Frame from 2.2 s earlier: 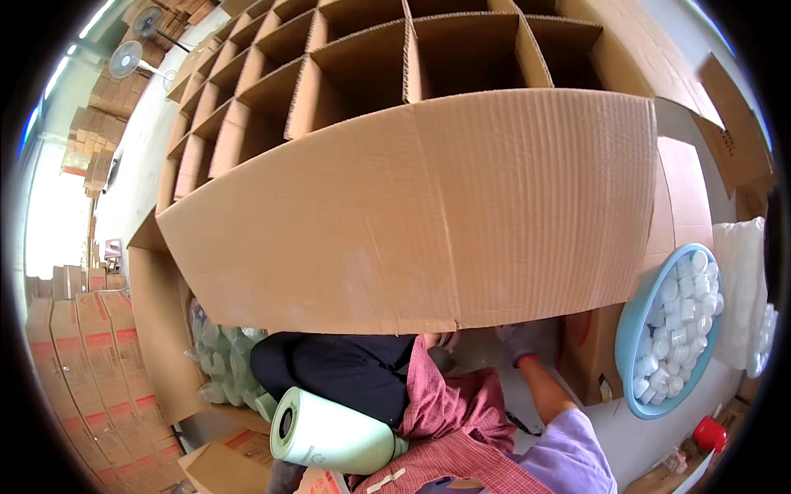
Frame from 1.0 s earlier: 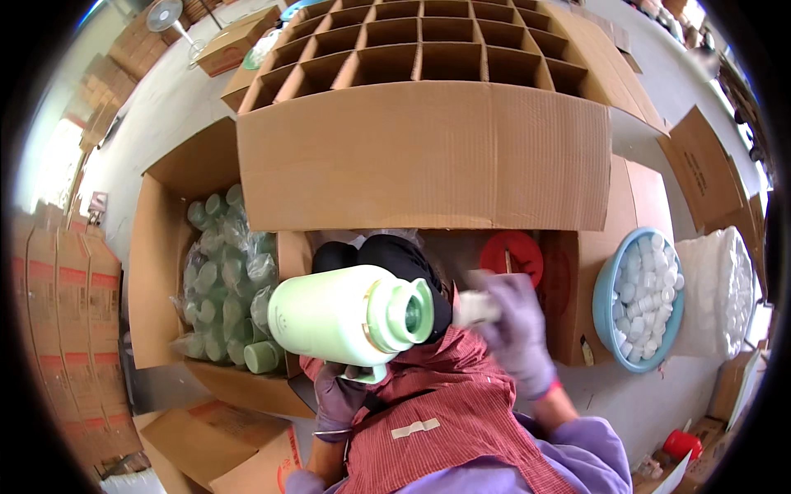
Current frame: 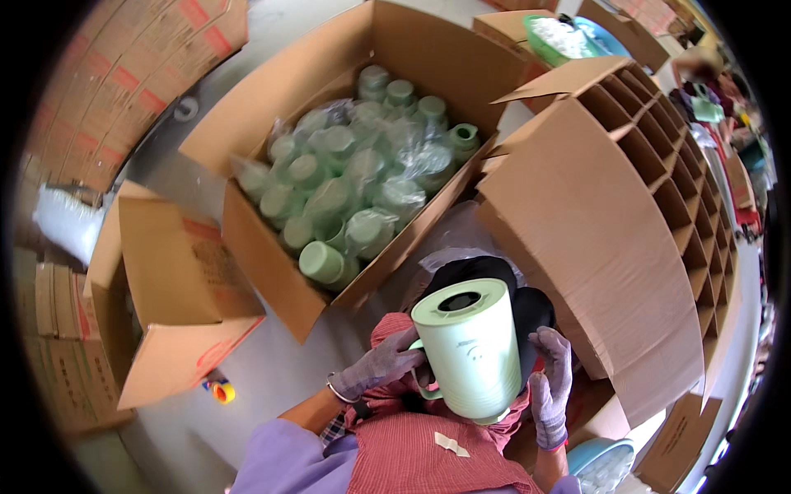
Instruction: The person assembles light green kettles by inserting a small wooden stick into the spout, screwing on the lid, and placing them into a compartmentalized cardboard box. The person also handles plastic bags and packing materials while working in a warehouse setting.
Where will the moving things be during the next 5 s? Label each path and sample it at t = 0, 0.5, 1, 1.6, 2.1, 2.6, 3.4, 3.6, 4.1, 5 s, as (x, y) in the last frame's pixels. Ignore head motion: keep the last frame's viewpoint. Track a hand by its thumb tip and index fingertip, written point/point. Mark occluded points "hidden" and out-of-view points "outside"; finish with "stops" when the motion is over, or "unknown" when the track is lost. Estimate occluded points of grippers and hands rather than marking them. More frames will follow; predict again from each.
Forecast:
light green kettle: (470, 350) (309, 311) (281, 321) (389, 339) (464, 384) (464, 384) (464, 384) (464, 384) (464, 384) (323, 127)
white stopper: (457, 354) (389, 325) (302, 291) hidden hidden hidden hidden hidden hidden hidden
light green cup lid: (321, 262) (321, 262) (312, 255) (446, 252) (501, 340) (501, 340) (501, 340) (501, 340) (501, 340) hidden
clear plastic bag: hidden hidden hidden hidden hidden (464, 250) (454, 212) (488, 246) (460, 341) (324, 136)
left hand: (424, 359)/(443, 328) (298, 357)/(303, 345) (285, 356)/(288, 343) (342, 306)/(333, 266) (357, 310)/(368, 292) (450, 267)/(441, 244) (471, 259)/(461, 208) (435, 237)/(447, 223) (384, 386)/(387, 386) (322, 174)/(336, 165)
right hand: (535, 370)/(542, 336) (381, 267)/(375, 237) (317, 277)/(318, 224) (457, 233)/(426, 227) (516, 348)/(527, 317) (550, 254)/(552, 241) (482, 250)/(472, 248) (549, 277)/(530, 273) (473, 436)/(481, 429) (477, 291)/(474, 265)

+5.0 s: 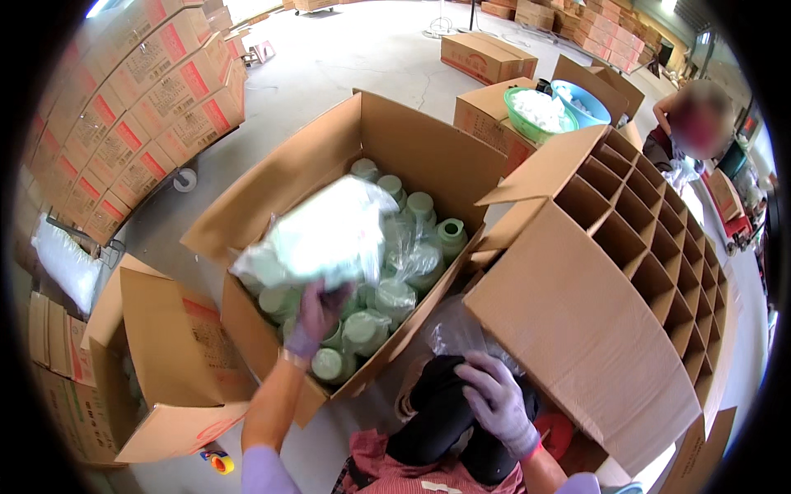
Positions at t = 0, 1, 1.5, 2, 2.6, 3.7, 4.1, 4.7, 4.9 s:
cardboard box with dividers: (612, 284) (615, 302) (629, 289) (662, 206) (637, 173) (635, 192) (639, 197) (629, 196) (634, 204)
left hand: (319, 280)/(332, 270) (540, 263)/(562, 211) (650, 298)/(636, 257) (727, 125)/(714, 119) (706, 218)/(717, 202) (706, 217)/(725, 209) (708, 215)/(725, 211) (707, 212)/(725, 213) (701, 199)/(724, 208)
right hand: (466, 393)/(462, 374) (499, 392)/(508, 376) (556, 390)/(554, 372) (635, 358)/(633, 325) (573, 317)/(612, 302) (583, 292)/(643, 271) (584, 287)/(642, 269) (587, 291)/(613, 287) (592, 296)/(605, 297)

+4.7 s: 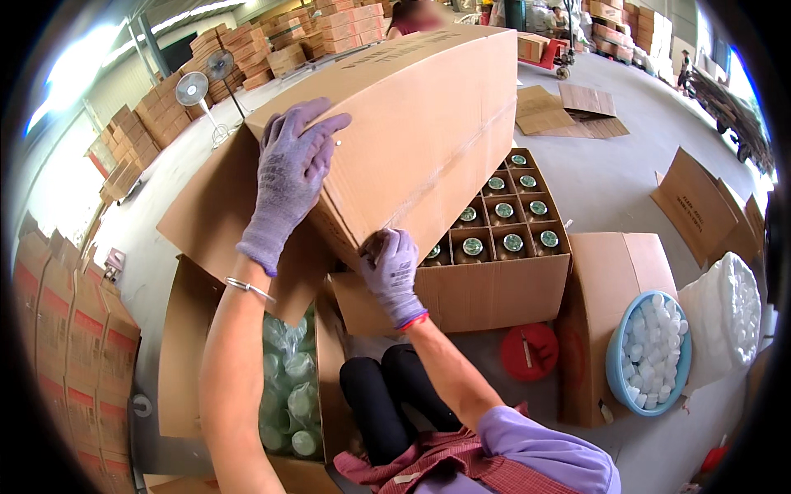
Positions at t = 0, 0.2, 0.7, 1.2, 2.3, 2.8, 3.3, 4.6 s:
cardboard box with dividers: (389, 148) (395, 150) (411, 150) (426, 130) (420, 133) (462, 154) (475, 175) (481, 188)
left hand: (328, 142)/(345, 120) (320, 140)/(345, 116) (331, 139)/(347, 116) (343, 149)/(354, 115) (244, 131)/(253, 113) (428, 117)/(433, 63) (423, 100)/(422, 49) (337, 165)/(324, 117)
right hand: (370, 254)/(381, 234) (377, 253)/(384, 245) (403, 277)/(407, 250) (424, 294)/(432, 283) (444, 247)/(451, 236) (492, 226)/(500, 210) (538, 322)/(539, 292) (492, 246)/(474, 250)

